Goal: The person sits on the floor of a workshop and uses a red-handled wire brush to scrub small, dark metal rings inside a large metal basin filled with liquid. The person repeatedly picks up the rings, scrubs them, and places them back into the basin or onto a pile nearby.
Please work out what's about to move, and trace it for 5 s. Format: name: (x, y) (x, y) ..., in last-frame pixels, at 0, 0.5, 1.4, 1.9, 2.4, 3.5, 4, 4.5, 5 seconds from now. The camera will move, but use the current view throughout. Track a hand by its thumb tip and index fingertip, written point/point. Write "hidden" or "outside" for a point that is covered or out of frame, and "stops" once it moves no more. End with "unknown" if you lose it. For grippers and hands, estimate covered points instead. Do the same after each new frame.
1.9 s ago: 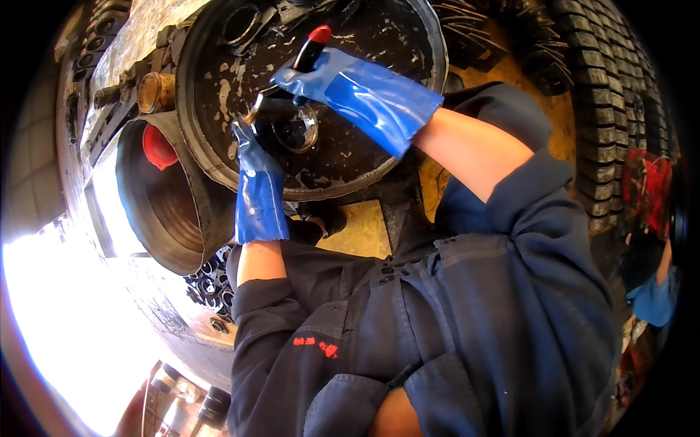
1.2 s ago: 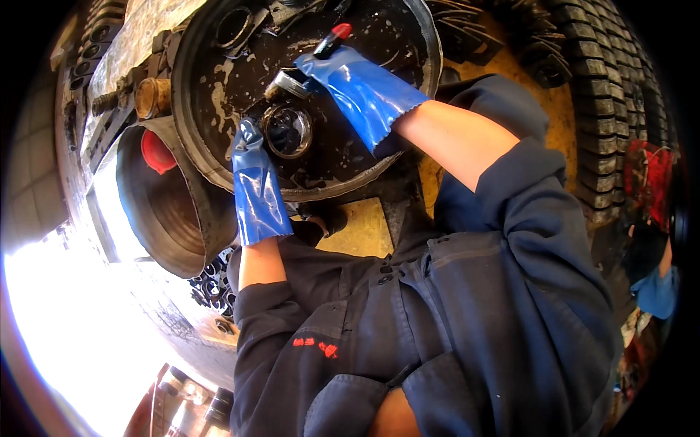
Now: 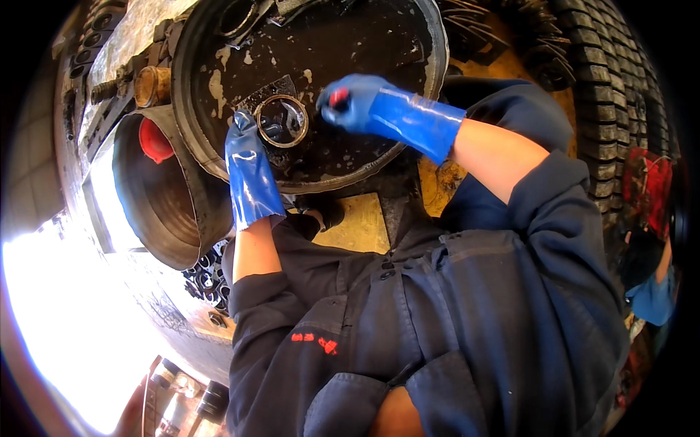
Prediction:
red-tipped wire brush: (332, 103) (329, 71) (312, 95) (303, 57) (336, 72) (371, 95) (366, 97) stops
dark metal ring with square flange: (280, 120) (279, 123) (264, 120) (272, 128) (264, 124) (285, 145) stops
left hand: (250, 116)/(255, 115) (253, 124)/(256, 119) (222, 129)/(235, 123) (230, 120)/(239, 118) (228, 128)/(238, 126) (245, 140)/(262, 138) stops
right hand: (328, 115)/(325, 110) (330, 66)/(320, 79) (293, 112)/(298, 111) (293, 53)/(299, 63) (322, 76)/(341, 84) (359, 98)/(377, 92) (360, 100)/(375, 95) stops

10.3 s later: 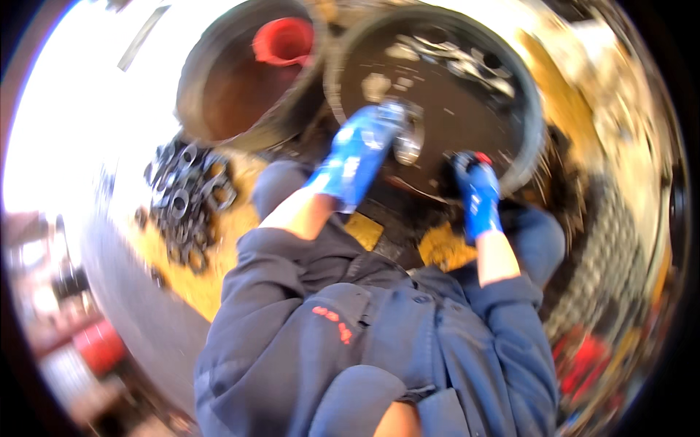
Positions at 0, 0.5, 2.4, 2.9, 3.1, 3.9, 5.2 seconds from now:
red-tipped wire brush: (465, 164) (473, 156) (442, 152) (435, 155) (429, 155) (446, 130) (459, 109)
dark metal ring with square flange: hidden hidden hidden (369, 91) (366, 93) (370, 76) (394, 124)
left hand: (388, 123)/(391, 120) (410, 123)/(398, 127) (374, 104)/(357, 87) (381, 111)/(362, 87) (379, 115)/(362, 88) (364, 61)/(351, 65) (375, 88)/(378, 102)
right hand: (456, 155)/(458, 160) (465, 150)/(470, 154) (446, 159)/(445, 160) (443, 167)/(439, 170) (439, 167)/(433, 166) (443, 143)/(440, 143) (458, 102)/(452, 112)

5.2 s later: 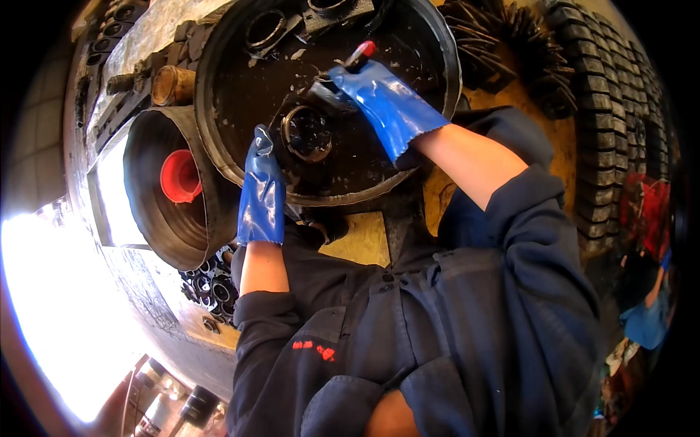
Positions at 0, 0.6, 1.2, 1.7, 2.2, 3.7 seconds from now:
red-tipped wire brush: (342, 73) (356, 74) (322, 171) (362, 112) (338, 124) (329, 110)
left hand: (260, 123)/(277, 127) (261, 127)/(280, 136) (264, 148)/(262, 139) (268, 137)/(268, 138) (263, 128)/(280, 139) (277, 110)/(285, 107)
right hand: (331, 71)/(340, 80) (341, 76)/(348, 85) (325, 170)/(303, 159) (347, 121)/(348, 124) (335, 136)/(339, 133) (327, 127)/(329, 120)

